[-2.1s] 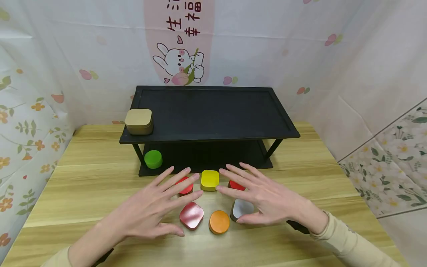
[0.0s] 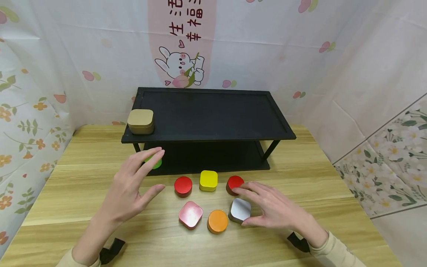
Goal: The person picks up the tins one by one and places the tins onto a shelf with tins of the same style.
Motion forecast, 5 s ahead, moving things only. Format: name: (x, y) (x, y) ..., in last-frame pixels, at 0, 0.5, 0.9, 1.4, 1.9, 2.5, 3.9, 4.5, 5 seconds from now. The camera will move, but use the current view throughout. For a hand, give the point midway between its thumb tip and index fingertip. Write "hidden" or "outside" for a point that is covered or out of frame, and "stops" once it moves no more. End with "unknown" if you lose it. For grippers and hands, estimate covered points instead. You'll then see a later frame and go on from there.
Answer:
silver square tin: (240, 211) (240, 211) (240, 211) (240, 211) (240, 211) (240, 211) (243, 201) (233, 191) (222, 179)
left hand: (166, 168) (148, 156) (130, 138) (123, 129) (119, 127) (125, 130) (129, 133) stops
right hand: (239, 209) (241, 212) (241, 213) (242, 213) (241, 213) (241, 213) (243, 202) (232, 191) (222, 180)

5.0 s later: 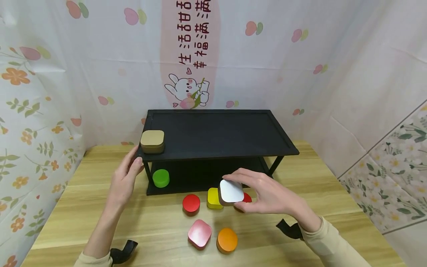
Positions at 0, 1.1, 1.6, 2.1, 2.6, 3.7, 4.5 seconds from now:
silver square tin: (231, 193) (208, 158) (201, 150) (199, 143) (196, 142) stops
right hand: (231, 193) (208, 158) (202, 150) (200, 143) (196, 141) (194, 140) (199, 137)

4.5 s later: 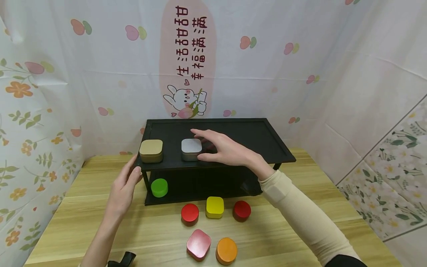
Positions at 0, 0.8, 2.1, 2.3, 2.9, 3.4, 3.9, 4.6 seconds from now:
right hand: (196, 144) (208, 151) (219, 173) (221, 178) (221, 188) (219, 191) (216, 197) (214, 205)

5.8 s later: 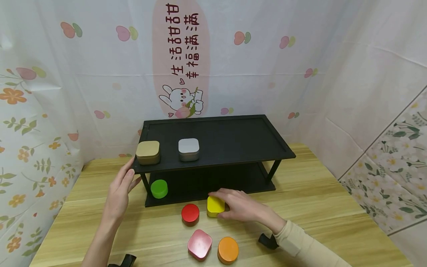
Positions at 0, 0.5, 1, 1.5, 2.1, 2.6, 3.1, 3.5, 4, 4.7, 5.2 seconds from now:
yellow square tin: (216, 206) (217, 204) (216, 201) (220, 194) (228, 183) (232, 173) (237, 161) (237, 153) (235, 148) (232, 146) (230, 146)
right hand: (215, 206) (216, 205) (215, 202) (219, 197) (227, 185) (232, 174) (237, 162) (236, 153) (235, 147) (231, 145) (229, 145)

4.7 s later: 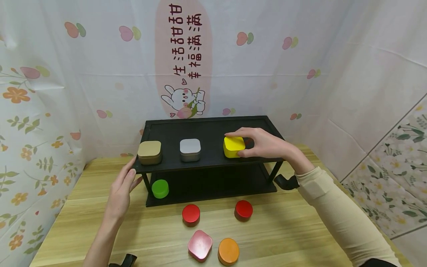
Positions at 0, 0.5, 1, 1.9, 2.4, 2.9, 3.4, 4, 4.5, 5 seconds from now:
right hand: (233, 146) (231, 146) (231, 147) (233, 144) (240, 143) (245, 147) (237, 161) (222, 180) (210, 198) (201, 217)

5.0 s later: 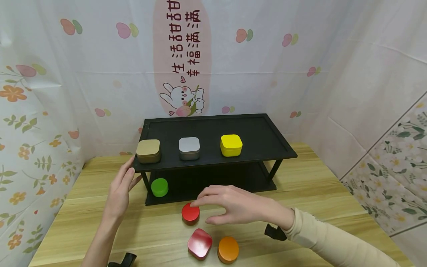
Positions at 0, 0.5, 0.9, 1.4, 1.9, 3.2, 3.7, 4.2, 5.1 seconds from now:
pinkish-red square tin: (200, 244) (200, 244) (200, 244) (200, 244) (200, 244) (199, 244) (198, 241) (199, 235) (209, 217)
right hand: (201, 216) (199, 226) (197, 230) (195, 240) (195, 245) (197, 251) (196, 247) (197, 240) (207, 220)

